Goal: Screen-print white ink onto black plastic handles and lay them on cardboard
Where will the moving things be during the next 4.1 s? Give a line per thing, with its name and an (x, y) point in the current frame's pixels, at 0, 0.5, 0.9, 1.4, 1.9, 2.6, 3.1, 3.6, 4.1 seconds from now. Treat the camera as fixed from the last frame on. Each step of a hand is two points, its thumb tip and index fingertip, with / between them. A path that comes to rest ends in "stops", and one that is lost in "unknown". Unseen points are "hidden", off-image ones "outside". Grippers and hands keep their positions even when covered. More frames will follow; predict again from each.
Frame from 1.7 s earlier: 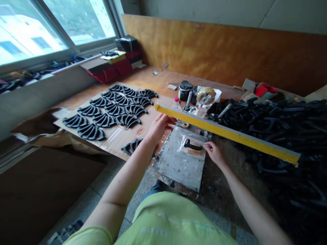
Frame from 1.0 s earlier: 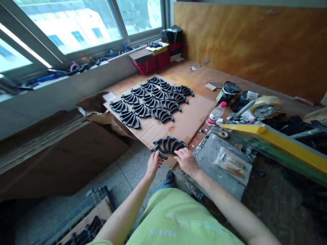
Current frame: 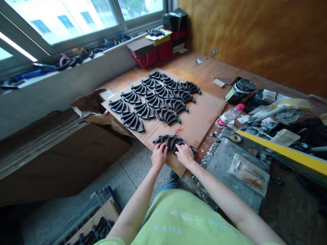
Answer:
bunch of nested black handles: (171, 142) (170, 140) (170, 138) (158, 129) stops
black plastic handle: (159, 143) (159, 139) (159, 137) (150, 126) (146, 126) stops
black plastic handle: hidden hidden hidden hidden hidden hidden hidden (309, 213) (276, 187)
left hand: (167, 148)/(166, 143) (167, 143)/(166, 140) (171, 144)/(166, 142) (157, 134)/(154, 130) (162, 139)/(160, 134) (248, 188)/(242, 178) (240, 189)/(230, 178) (244, 190)/(235, 181) (243, 183)/(237, 177)
right hand: (176, 152)/(176, 145) (175, 151)/(176, 144) (173, 150)/(175, 144) (158, 142)/(161, 136) (176, 151)/(174, 145) outside outside (320, 217)/(314, 207) (283, 196)/(277, 187)

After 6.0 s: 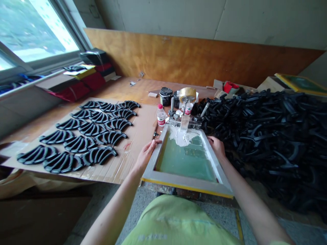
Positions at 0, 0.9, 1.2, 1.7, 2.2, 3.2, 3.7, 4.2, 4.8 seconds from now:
yellow-edged printing screen frame: (185, 159) (181, 162) (181, 162) (181, 163) (190, 148) (210, 131) (205, 130) (182, 164) (180, 163)
small ink-covered squeegee: (185, 132) (180, 137) (179, 140) (181, 147) (186, 132) (186, 132) (186, 132) (186, 132) (182, 146)
black plastic handle: hidden hidden hidden hidden hidden (221, 155) (182, 147) hidden hidden
left hand: (157, 141)/(162, 142) (162, 155)/(161, 150) (161, 155)/(160, 150) (161, 154)/(160, 150) (154, 127)/(161, 130) (140, 158)/(139, 159) (147, 121)/(155, 125) (159, 149)/(160, 147) (160, 157)/(159, 152)

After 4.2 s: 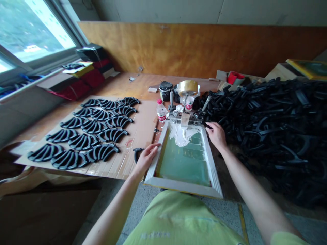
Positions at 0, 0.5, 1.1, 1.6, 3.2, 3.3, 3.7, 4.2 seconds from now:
yellow-edged printing screen frame: (184, 159) (182, 158) (182, 159) (200, 122) (195, 137) (187, 151) (183, 158) (182, 158)
small ink-covered squeegee: (184, 129) (182, 142) (182, 138) hidden hidden (185, 129) (183, 129) (181, 140)
left hand: (158, 147)/(160, 144) (161, 154)/(160, 148) (161, 153)/(159, 147) (153, 119)/(159, 117) (148, 122)/(159, 125) (151, 134)/(160, 137) (161, 153)/(160, 147) (161, 152)/(160, 148)
right hand: (202, 126)/(202, 119) (188, 142)/(186, 144) (184, 139)/(181, 137) (198, 137)/(198, 134) (199, 141)/(193, 138) (207, 134)/(202, 131) (185, 131)/(184, 130) (188, 141)/(183, 141)

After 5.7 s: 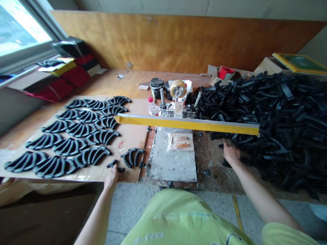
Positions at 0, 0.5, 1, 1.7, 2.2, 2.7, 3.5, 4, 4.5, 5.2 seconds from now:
yellow-edged printing screen frame: (186, 125) (186, 125) (178, 155) (176, 155) (177, 156) (191, 129) (189, 124) (189, 124) (180, 149) (177, 156)
small ink-covered squeegee: hidden hidden (176, 128) (174, 142) (174, 139) hidden hidden hidden (178, 127) (175, 145)
black plastic handle: (225, 150) (176, 141) hidden hidden hidden (180, 141) (114, 172) (112, 169) stops
black plastic handle: hidden hidden hidden hidden hidden hidden (214, 138) (176, 141) hidden hidden
right hand: (227, 149)/(225, 146) (180, 144)/(175, 141) (204, 131)/(199, 127) (181, 142)/(178, 143) (178, 140)/(174, 137) (195, 128)/(195, 126) (218, 140)/(215, 137) (181, 143)/(177, 142) unknown

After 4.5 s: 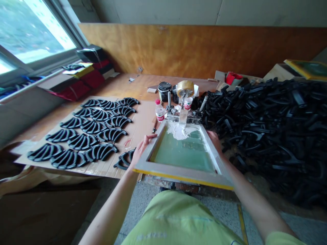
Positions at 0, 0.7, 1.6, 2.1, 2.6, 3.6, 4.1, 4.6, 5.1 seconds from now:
yellow-edged printing screen frame: (184, 151) (180, 158) (192, 132) (193, 122) stops
small ink-covered squeegee: (183, 129) (179, 146) hidden hidden hidden hidden hidden hidden hidden
black plastic handle: (142, 155) (142, 155) (142, 155) (142, 155) (140, 150) (141, 151) (140, 152) (139, 137) (151, 106)
black plastic handle: (136, 155) (136, 155) (136, 155) (136, 155) (133, 152) (136, 152) (134, 154) (134, 138) (147, 105)
black plastic handle: (130, 157) (130, 157) (130, 157) (130, 157) (128, 155) (127, 155) (127, 154) (127, 138) (143, 104)
black plastic handle: (124, 160) (124, 160) (124, 160) (124, 160) (118, 158) (116, 156) (118, 157) (119, 140) (137, 104)
black plastic handle: (120, 165) (120, 165) (120, 165) (120, 165) (116, 163) (112, 160) (113, 162) (114, 144) (134, 105)
left hand: (149, 137)/(156, 136) (158, 155)/(157, 149) (148, 122)/(154, 121) (133, 165)/(134, 164) (122, 165)/(124, 164) (123, 165)/(123, 161) (137, 160)/(132, 158) (135, 146)/(132, 143) (144, 110)/(145, 110)

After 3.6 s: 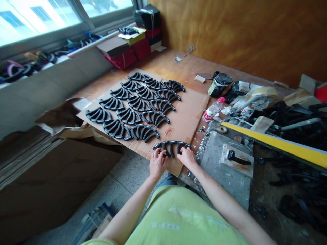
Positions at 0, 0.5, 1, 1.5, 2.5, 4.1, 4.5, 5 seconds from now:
yellow-edged printing screen frame: (278, 146) (278, 146) (278, 146) (278, 146) (278, 146) (278, 146) (278, 146) (258, 173)
black plastic handle: (184, 147) (183, 148) (188, 133) (204, 100) (199, 97) stops
black plastic handle: (179, 147) (177, 148) (182, 133) (200, 98) (196, 96) stops
black plastic handle: (172, 148) (171, 146) (177, 131) (196, 95) (192, 95) stops
black plastic handle: (165, 146) (165, 147) (171, 131) (191, 93) (188, 94) stops
black plastic handle: (158, 148) (158, 149) (164, 133) (186, 94) stops
black plastic handle: (238, 159) (238, 159) (238, 159) (238, 159) (238, 159) hidden (199, 158) (199, 158)
black plastic handle: hidden hidden hidden hidden hidden (279, 184) (240, 160) hidden
left hand: (167, 157)/(166, 151) (179, 156)/(174, 151) (182, 142)/(178, 137) (196, 102)/(195, 102) unknown
right hand: (179, 154)/(181, 152) (179, 153)/(178, 151) (185, 141)/(183, 136) (198, 103)/(199, 103) (193, 112)/(192, 107) (285, 189)/(283, 185) (245, 165)/(239, 159) (288, 169)/(278, 162)

